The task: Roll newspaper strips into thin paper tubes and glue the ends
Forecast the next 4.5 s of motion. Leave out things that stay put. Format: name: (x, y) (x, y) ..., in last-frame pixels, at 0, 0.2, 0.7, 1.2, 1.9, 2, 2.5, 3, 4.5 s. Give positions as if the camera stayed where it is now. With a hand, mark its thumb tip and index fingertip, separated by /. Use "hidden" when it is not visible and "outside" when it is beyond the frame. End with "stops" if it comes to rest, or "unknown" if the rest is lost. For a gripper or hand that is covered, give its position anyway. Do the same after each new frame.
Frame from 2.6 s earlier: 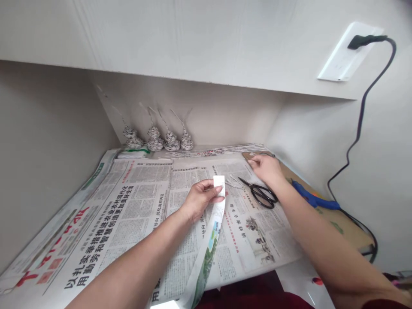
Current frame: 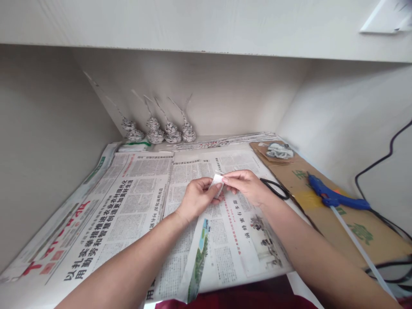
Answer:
left hand: (223, 184)/(224, 189) (223, 185)/(224, 189) (226, 192)/(224, 193) (227, 190)/(226, 196) (223, 187)/(224, 192) stops

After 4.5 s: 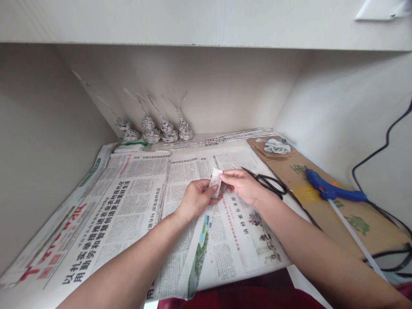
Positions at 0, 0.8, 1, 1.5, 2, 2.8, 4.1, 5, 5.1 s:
left hand: (221, 186)/(221, 193) (222, 190)/(220, 195) (222, 192)/(220, 195) (221, 185)/(222, 188) (223, 188)/(223, 192) (224, 188)/(227, 195) (228, 191)/(232, 196) stops

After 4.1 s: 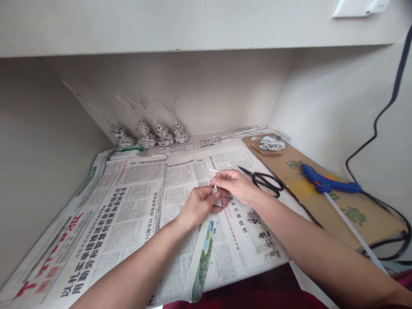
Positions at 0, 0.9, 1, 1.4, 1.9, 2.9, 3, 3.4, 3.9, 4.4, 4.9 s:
newspaper strip rolled into a thin tube: (207, 238) (207, 234) (207, 233) (207, 233) (208, 233) (210, 226) (209, 226) (210, 225) (214, 217) stops
left hand: (224, 191)/(229, 195) (226, 194)/(229, 200) (226, 193)/(228, 198) (225, 195)/(228, 199) (226, 194)/(229, 199) (228, 196)/(229, 204) stops

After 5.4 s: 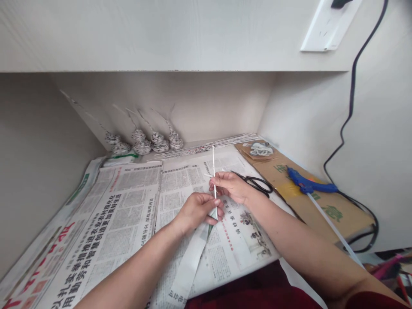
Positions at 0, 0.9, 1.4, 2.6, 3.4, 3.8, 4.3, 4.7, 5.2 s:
newspaper strip rolled into a thin tube: (209, 222) (211, 216) (208, 213) (216, 216) (215, 217) (215, 215) (216, 217) stops
left hand: (222, 199)/(224, 208) (220, 197)/(222, 204) (217, 192)/(219, 198) (225, 204)/(225, 213) (223, 202)/(225, 209) (223, 202)/(225, 210) (225, 205)/(225, 212) (226, 207)/(226, 213) (227, 211)/(227, 218)
right hand: (212, 180)/(213, 185) (224, 159)/(221, 167) unknown

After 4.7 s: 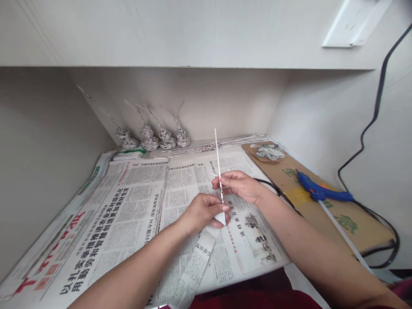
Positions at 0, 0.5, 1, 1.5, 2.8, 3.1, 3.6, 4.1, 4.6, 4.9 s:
newspaper strip rolled into a thin tube: (221, 217) (221, 220) (221, 215) (224, 214) (226, 215) (225, 214) (226, 212) (227, 211) (225, 210) (224, 211)
left hand: (231, 208)/(230, 214) (232, 212)/(231, 220) (230, 204)/(230, 211) (234, 213)/(234, 222) (235, 216)/(235, 225) (234, 214)/(235, 224) (235, 215)/(235, 223) (235, 216)/(235, 224) (234, 213)/(234, 220) (231, 206)/(232, 212)
right hand: (221, 179)/(217, 183) (221, 173)/(222, 180) (219, 186)/(216, 187) (231, 147)/(226, 153) (226, 152)/(228, 156) (225, 157)/(225, 160) (235, 142)/(226, 146) (234, 125)/(234, 126) (236, 128)/(229, 137) (218, 174)/(214, 177)

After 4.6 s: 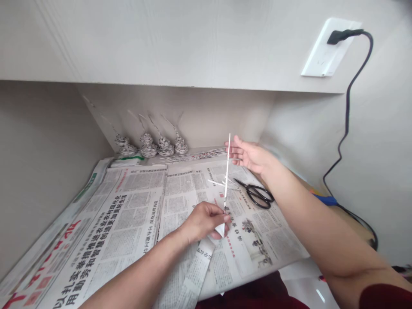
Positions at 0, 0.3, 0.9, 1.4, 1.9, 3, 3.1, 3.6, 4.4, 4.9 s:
newspaper strip rolled into a thin tube: (224, 215) (223, 215) (221, 210) (220, 209) (222, 209) (222, 204) stops
left hand: (232, 217)/(232, 225) (229, 210)/(230, 217) (228, 212)/(228, 217) (228, 210)/(228, 217) (230, 211)/(230, 218) (230, 212)/(228, 220) (230, 213)/(229, 219) (230, 210)/(229, 218) stops
right hand: (233, 139)/(227, 146) (217, 180)/(214, 184) (218, 185)/(217, 188) (217, 186)/(214, 191) (217, 187)/(216, 191) (219, 187)/(216, 189) (219, 186)/(218, 188) (220, 188)/(217, 190) (221, 184)/(219, 188) (225, 169)/(222, 179)

